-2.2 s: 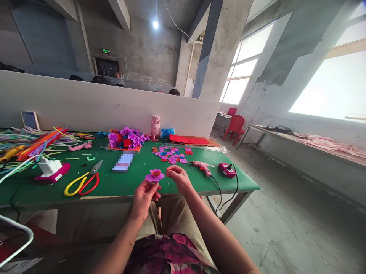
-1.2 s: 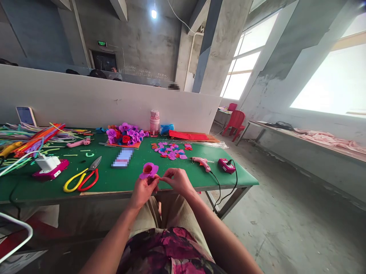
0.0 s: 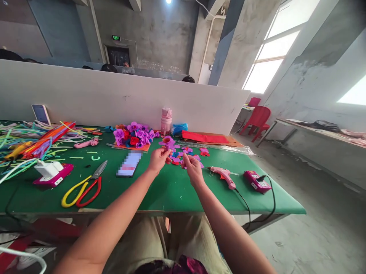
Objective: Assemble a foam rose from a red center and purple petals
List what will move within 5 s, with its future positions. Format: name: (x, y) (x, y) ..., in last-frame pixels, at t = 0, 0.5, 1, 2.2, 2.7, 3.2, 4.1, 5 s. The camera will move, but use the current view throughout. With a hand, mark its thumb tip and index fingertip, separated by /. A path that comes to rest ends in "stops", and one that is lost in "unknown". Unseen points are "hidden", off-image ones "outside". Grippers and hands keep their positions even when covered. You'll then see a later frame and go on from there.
purple foam rose with red center: (168, 143) (168, 143) (165, 138) (169, 149) (169, 148) (171, 148) (167, 147) (172, 150)
right hand: (183, 153)/(183, 165) (177, 146)/(177, 151) (180, 144)/(178, 152) (183, 143)/(182, 147) (177, 147)/(177, 150) (177, 148)/(179, 152) (179, 145)/(180, 151) (183, 142)/(179, 148)

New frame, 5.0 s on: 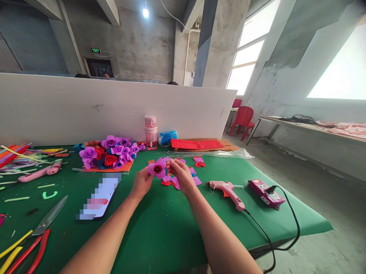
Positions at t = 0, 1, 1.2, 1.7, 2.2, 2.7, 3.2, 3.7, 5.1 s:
purple foam rose with red center: (158, 169) (150, 165) (149, 164) (154, 166) (157, 168) (158, 169) (158, 168) (149, 160) (145, 155)
left hand: (155, 171)/(156, 175) (153, 168)/(156, 170) (152, 168)/(154, 173) (154, 170)/(155, 174) (154, 170)/(158, 170) (153, 172)/(159, 171) (154, 171)/(158, 172) (155, 167)/(156, 171) (155, 164)/(153, 167)
right hand: (171, 159)/(167, 166) (170, 159)/(167, 165) (165, 163)/(161, 171) (159, 171)/(158, 175) (167, 162)/(167, 166) (163, 165)/(163, 168) (163, 165)/(164, 169) (166, 163)/(166, 169) (154, 178)/(156, 180)

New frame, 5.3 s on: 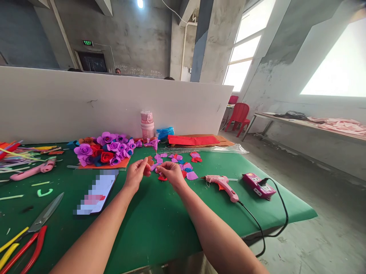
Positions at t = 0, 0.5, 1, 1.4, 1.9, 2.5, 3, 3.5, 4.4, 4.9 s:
purple foam rose with red center: (153, 143) (147, 147) (140, 151) (143, 148) (154, 148) (168, 148) (171, 146) (166, 145) (161, 146) (139, 145)
left hand: (149, 158)/(149, 167) (153, 160)/(152, 160) (148, 160)/(147, 162) (153, 165)/(152, 167) (159, 169)/(158, 173) (165, 174)/(165, 177) (146, 208)/(137, 223) (128, 196)/(124, 207) (153, 179)/(155, 167) (153, 157)/(152, 161)
right hand: (155, 166)/(158, 169) (151, 171)/(155, 174) (148, 176)/(152, 177) (149, 173)/(153, 175) (160, 162)/(160, 163) (164, 160)/(167, 163) (168, 158)/(170, 160) (167, 158)/(166, 161) (160, 162)/(160, 163) (162, 158)/(154, 162)

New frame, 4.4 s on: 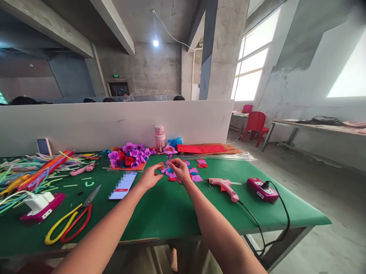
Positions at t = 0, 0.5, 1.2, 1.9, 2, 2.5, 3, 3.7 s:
purple foam rose with red center: (170, 151) (154, 149) (147, 153) (148, 156) (151, 157) (148, 158) (151, 159) (153, 162)
left hand: (163, 176)/(165, 167) (163, 158)/(163, 161) (160, 154)/(161, 156) (160, 163)/(161, 165) (162, 166)/(163, 167) (159, 164)/(162, 164) (163, 165)/(166, 164) (163, 170)/(165, 170)
right hand: (168, 163)/(169, 164) (170, 159)/(165, 164) (160, 169)/(158, 169) (170, 160)/(170, 159) (163, 166)/(163, 161) (171, 159)/(171, 165) (166, 166)/(164, 169) (165, 168)/(166, 169)

